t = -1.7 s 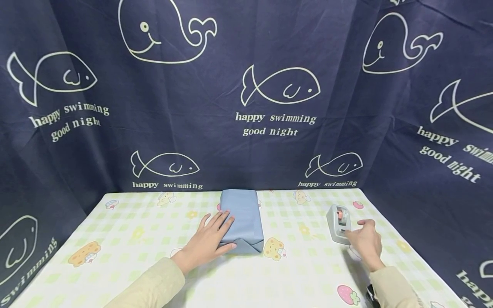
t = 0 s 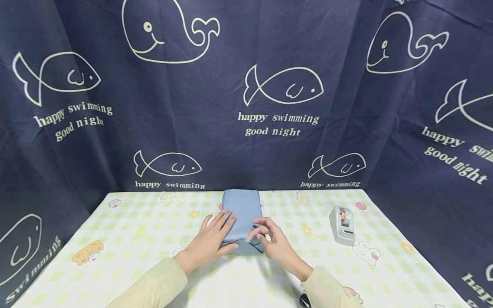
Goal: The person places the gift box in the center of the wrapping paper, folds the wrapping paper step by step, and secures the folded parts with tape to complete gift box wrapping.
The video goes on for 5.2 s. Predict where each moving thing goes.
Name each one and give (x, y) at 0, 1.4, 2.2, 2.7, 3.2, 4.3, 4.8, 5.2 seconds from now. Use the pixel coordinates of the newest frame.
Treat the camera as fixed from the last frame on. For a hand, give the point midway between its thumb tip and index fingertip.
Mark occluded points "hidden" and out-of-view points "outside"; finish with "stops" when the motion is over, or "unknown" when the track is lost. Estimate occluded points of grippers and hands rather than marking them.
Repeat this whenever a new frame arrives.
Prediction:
right hand: (259, 230) (253, 230) (249, 231) (250, 228) (247, 236) (257, 220) (266, 217) (263, 215)

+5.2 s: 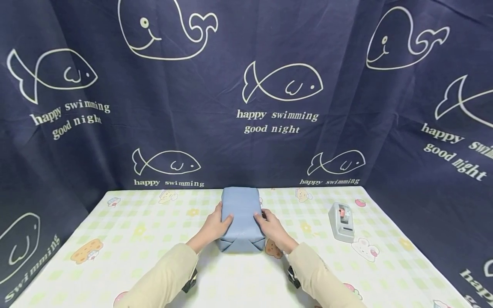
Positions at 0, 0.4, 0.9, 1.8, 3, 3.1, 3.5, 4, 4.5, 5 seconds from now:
gift box wrapped in blue paper: (242, 219) (243, 214) (247, 209) (249, 222) stops
left hand: (229, 208) (231, 206) (235, 205) (235, 213) (235, 202) (235, 202) (233, 202) (233, 202) (235, 201) (237, 195)
right hand: (262, 212) (261, 211) (266, 208) (270, 216) (270, 201) stops

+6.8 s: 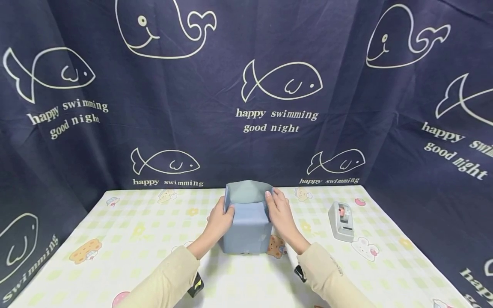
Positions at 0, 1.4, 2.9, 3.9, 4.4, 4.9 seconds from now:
left hand: (236, 203) (236, 205) (236, 205) (236, 205) (234, 201) (230, 193)
right hand: (274, 192) (265, 203) (262, 208) (266, 206) stops

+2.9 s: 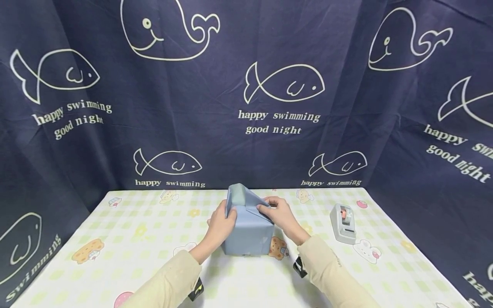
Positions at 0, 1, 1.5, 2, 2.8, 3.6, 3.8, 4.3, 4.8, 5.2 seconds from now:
left hand: (238, 206) (238, 206) (236, 202) (233, 194) (240, 202) (247, 205) (247, 205) (249, 206) (242, 206) (242, 204)

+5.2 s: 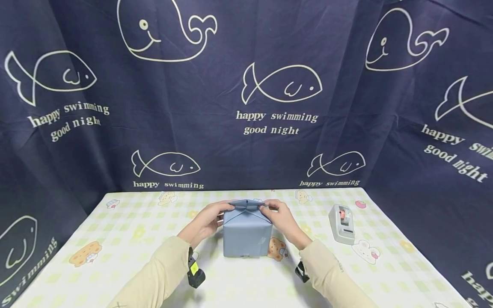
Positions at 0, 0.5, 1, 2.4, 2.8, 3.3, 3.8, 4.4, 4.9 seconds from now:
left hand: (240, 205) (238, 205) (238, 206) (243, 211) (244, 221) (244, 222) (246, 226) stops
right hand: (264, 208) (264, 207) (268, 206) (268, 208) (269, 211) (268, 213) (272, 214) (320, 206) (353, 216)

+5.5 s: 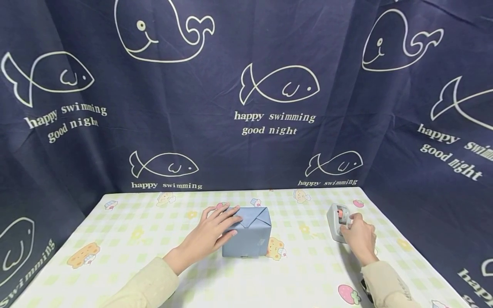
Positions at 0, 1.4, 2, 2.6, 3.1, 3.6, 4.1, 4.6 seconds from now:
right hand: (354, 222) (354, 225) (353, 224) (357, 226) (355, 226) (355, 228) (357, 232) (357, 235)

